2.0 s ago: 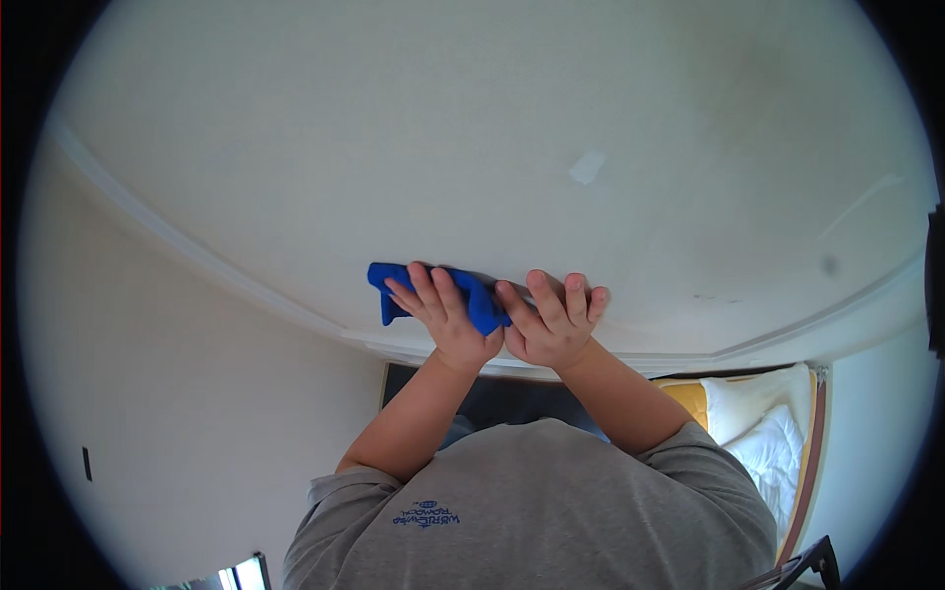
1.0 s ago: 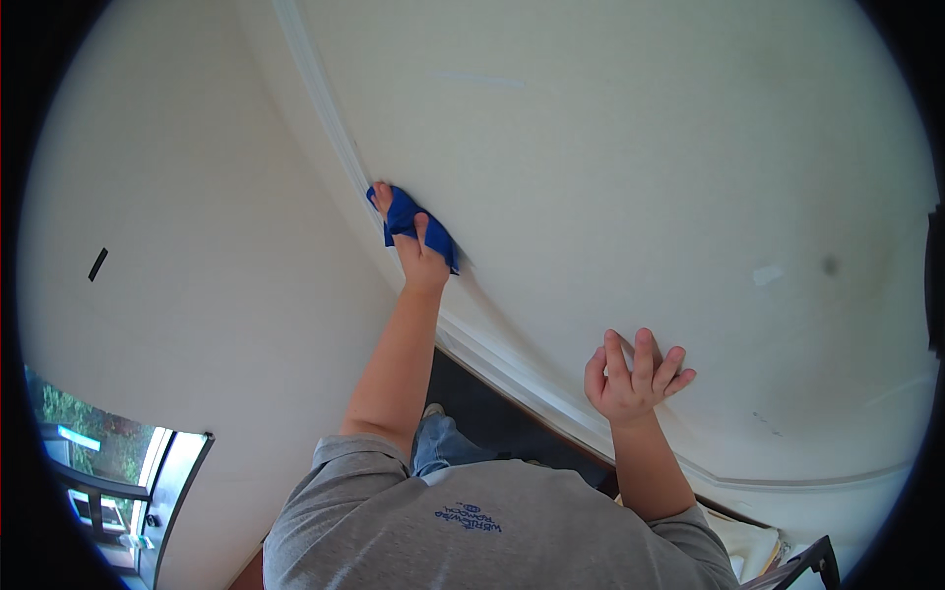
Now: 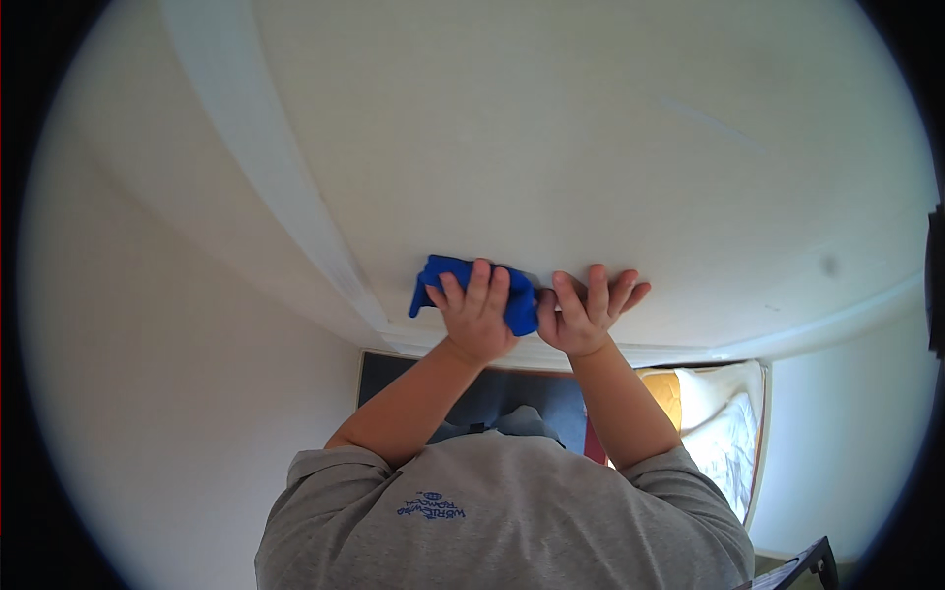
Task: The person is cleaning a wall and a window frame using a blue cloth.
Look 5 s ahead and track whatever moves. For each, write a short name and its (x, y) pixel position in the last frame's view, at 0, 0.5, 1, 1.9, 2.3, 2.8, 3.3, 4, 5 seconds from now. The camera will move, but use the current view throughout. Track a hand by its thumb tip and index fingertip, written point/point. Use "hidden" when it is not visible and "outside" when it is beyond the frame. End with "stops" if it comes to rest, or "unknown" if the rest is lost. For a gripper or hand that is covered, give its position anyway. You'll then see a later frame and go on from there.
blue cloth: (475, 291) (554, 293) (523, 295) (534, 307) (438, 300) (438, 307) (498, 317) (397, 377) (392, 481)
left hand: (517, 302)/(490, 267) (586, 301)/(565, 270) (541, 289)/(488, 272) (536, 302)/(491, 286) (451, 292)/(390, 281) (439, 299)/(404, 283) (506, 309)/(475, 293) (399, 393)/(378, 368) (384, 491)/(379, 492)
right hand: (549, 294)/(549, 270) (630, 307)/(651, 285) (628, 313)/(633, 289) (628, 321)/(626, 298) (627, 315)/(624, 293) (628, 307)/(629, 294) (629, 317)/(623, 301) (571, 353)/(576, 336) (498, 363)/(495, 363)

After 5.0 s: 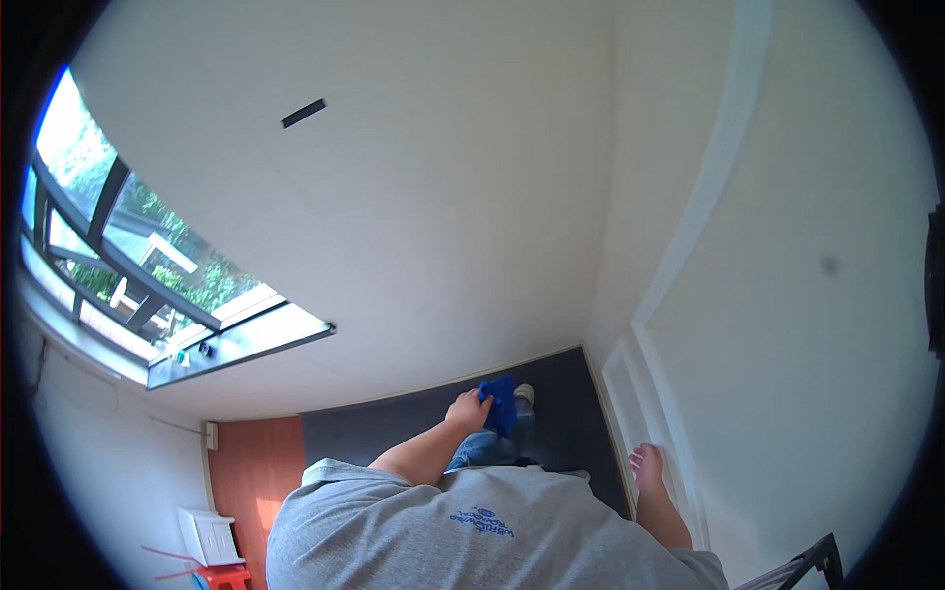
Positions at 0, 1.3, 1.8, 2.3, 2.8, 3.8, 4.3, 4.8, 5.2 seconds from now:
blue cloth: (501, 404) (372, 489) (408, 406) (464, 400) (568, 249) (644, 206) (635, 220) (643, 243) (626, 235)
left hand: (489, 399)/(483, 396) (370, 484)/(370, 489) (402, 403)/(408, 407) (463, 389)/(463, 387) (558, 255)/(561, 244) (666, 240)/(662, 198) (648, 249)/(649, 208) (656, 278)/(660, 233) (641, 260)/(634, 217)
right hand: (642, 452)/(640, 451) (574, 538)/(575, 539) (566, 530)/(567, 531) (593, 521)/(588, 523) (635, 441)/(638, 440) (669, 246)/(677, 219) (653, 228)/(655, 210) (670, 227)/(675, 206) (670, 224)/(675, 204)

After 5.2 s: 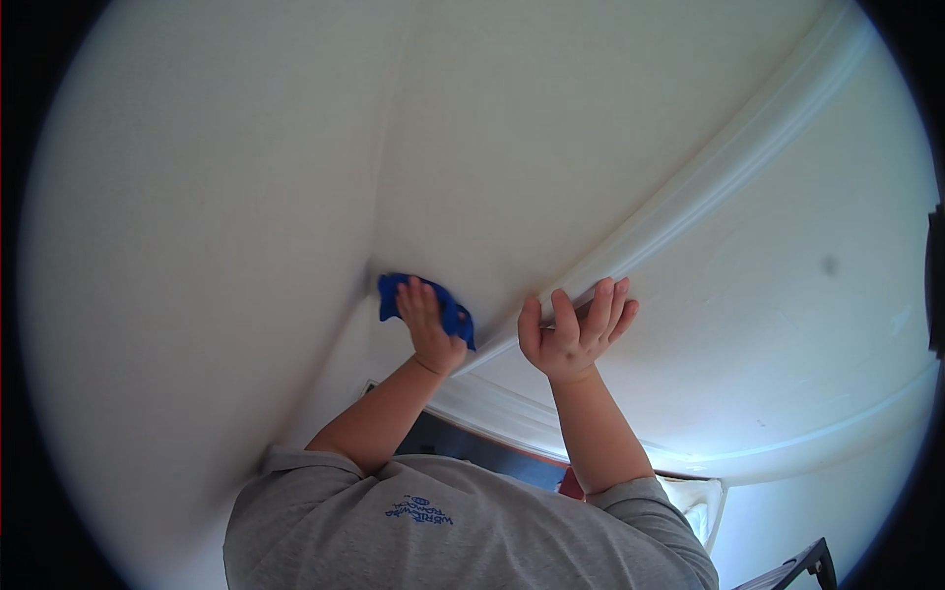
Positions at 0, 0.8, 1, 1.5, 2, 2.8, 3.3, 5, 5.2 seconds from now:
blue cloth: (430, 307) (456, 297) (427, 307) (412, 282) (421, 273) (434, 276) (429, 261) (526, 345) (575, 345)
left hand: (460, 319)/(431, 284) (489, 319)/(482, 281) (463, 321)/(442, 288) (452, 289)/(414, 249) (460, 289)/(434, 249) (470, 296)/(436, 248) (451, 263)/(428, 224) (538, 357)/(519, 301) (591, 355)/(591, 321)
right hand: (540, 300)/(561, 289) (536, 307)/(535, 285) (531, 306)/(529, 282) (532, 309)/(529, 287) (533, 328)/(540, 315) (506, 332)/(532, 298) (506, 330)/(532, 303) (609, 359)/(624, 339) (628, 393)/(653, 373)

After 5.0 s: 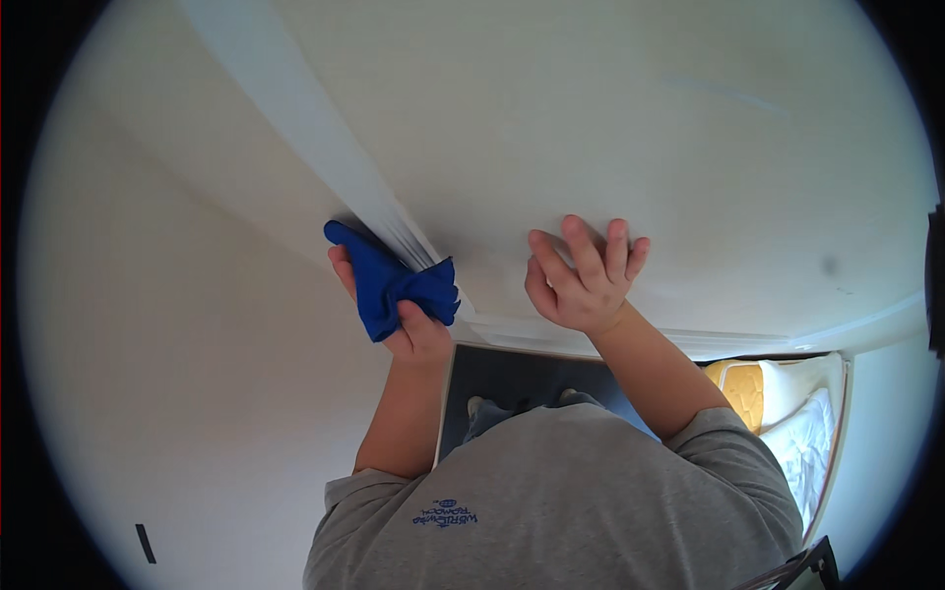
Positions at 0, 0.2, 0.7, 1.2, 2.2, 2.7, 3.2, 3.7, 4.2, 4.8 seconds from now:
blue cloth: (393, 283) (473, 259) (466, 267) (517, 342) (393, 490) (362, 431) (284, 340) (290, 343) (289, 373) (297, 357)
left hand: (418, 290)/(365, 243) (524, 260)/(471, 225) (492, 261)/(448, 243) (513, 341)/(489, 320) (382, 509)/(376, 506) (355, 450)/(347, 445) (278, 421)/(242, 416) (275, 471)/(245, 495) (287, 443)/(256, 470) (286, 431)/(258, 467)
right hand: (553, 257)/(544, 228) (587, 297)/(599, 263) (627, 294)/(637, 275) (595, 350)/(596, 332) (412, 479)/(401, 458) (381, 453)/(378, 409) (282, 389)/(259, 342) (294, 383)/(269, 344) (292, 408)/(266, 387) (298, 395)/(271, 371)

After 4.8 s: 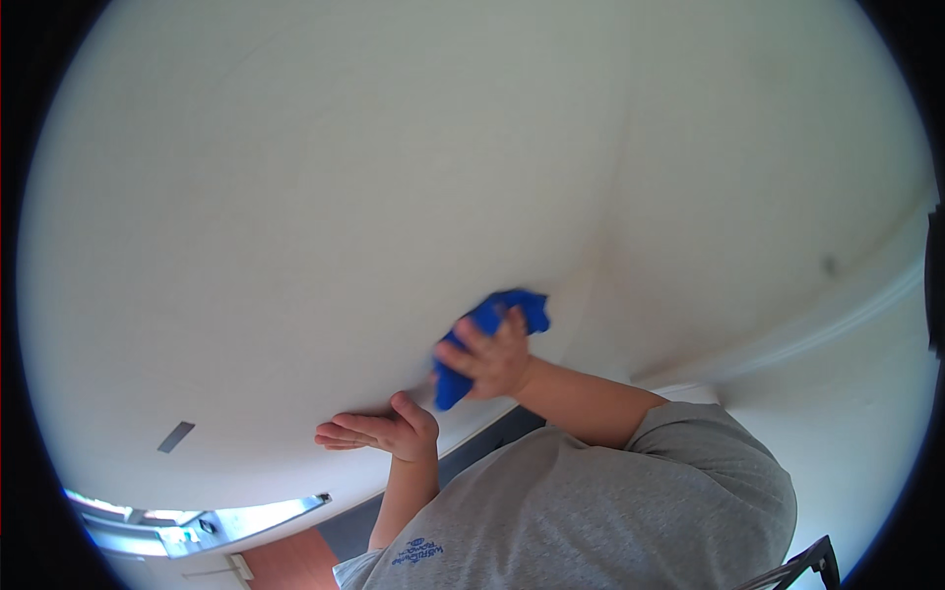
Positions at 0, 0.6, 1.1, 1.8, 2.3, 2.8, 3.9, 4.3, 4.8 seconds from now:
blue cloth: (484, 338) (438, 379) (474, 330) (448, 348) (543, 279) (540, 297) (526, 319) (460, 343) (414, 372)
left hand: (399, 401)/(332, 419) (373, 428)/(317, 432) (351, 431)/(298, 440) (352, 429)/(297, 438) (343, 433)/(289, 444) (343, 433)/(287, 442) (384, 421)/(332, 427) (389, 412)/(343, 422) (396, 436)/(342, 437)
right hand: (445, 371)/(443, 332) (412, 412)/(406, 371) (441, 353)/(500, 279) (414, 368)/(441, 319) (499, 301)/(548, 245) (504, 321)/(533, 276) (491, 336)/(512, 300) (426, 368)/(430, 330) (401, 374)/(424, 327)

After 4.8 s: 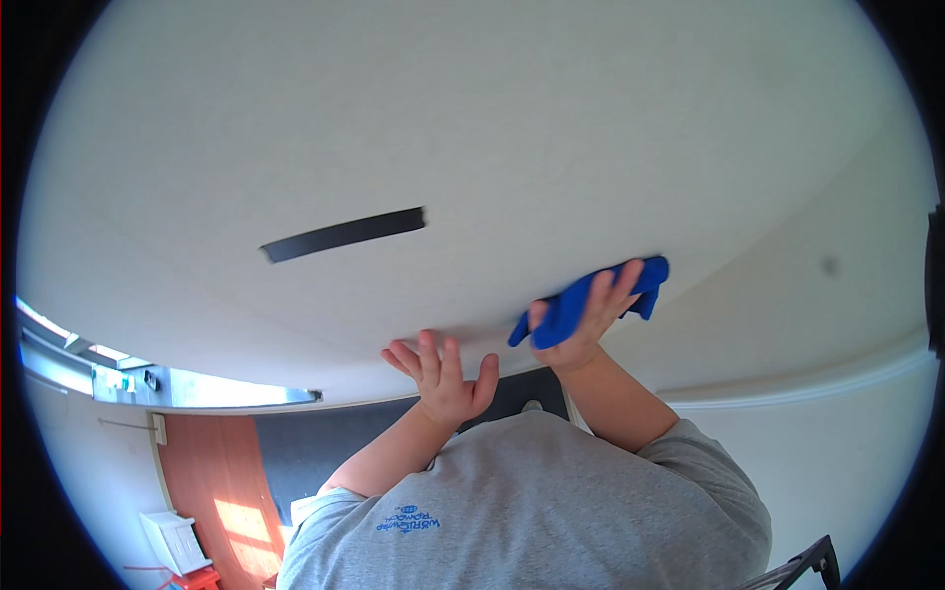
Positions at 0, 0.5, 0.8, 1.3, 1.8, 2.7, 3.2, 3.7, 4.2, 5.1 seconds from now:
blue cloth: (588, 301) (525, 315) (538, 307) (480, 312) (432, 330) (602, 289) (575, 307) (446, 339) (428, 347) (550, 329)
left hand: (481, 360)/(447, 339) (330, 358)/(270, 344) (335, 360)/(273, 344) unknown
right hand: (562, 298)/(630, 264) (490, 311)/(571, 273) (497, 299)/(572, 260) (433, 314)/(484, 269) (375, 342)/(394, 297) (536, 295)/(609, 257) (510, 328)/(539, 290) (408, 354)/(405, 322) (387, 356)/(388, 332) (486, 334)/(519, 310)

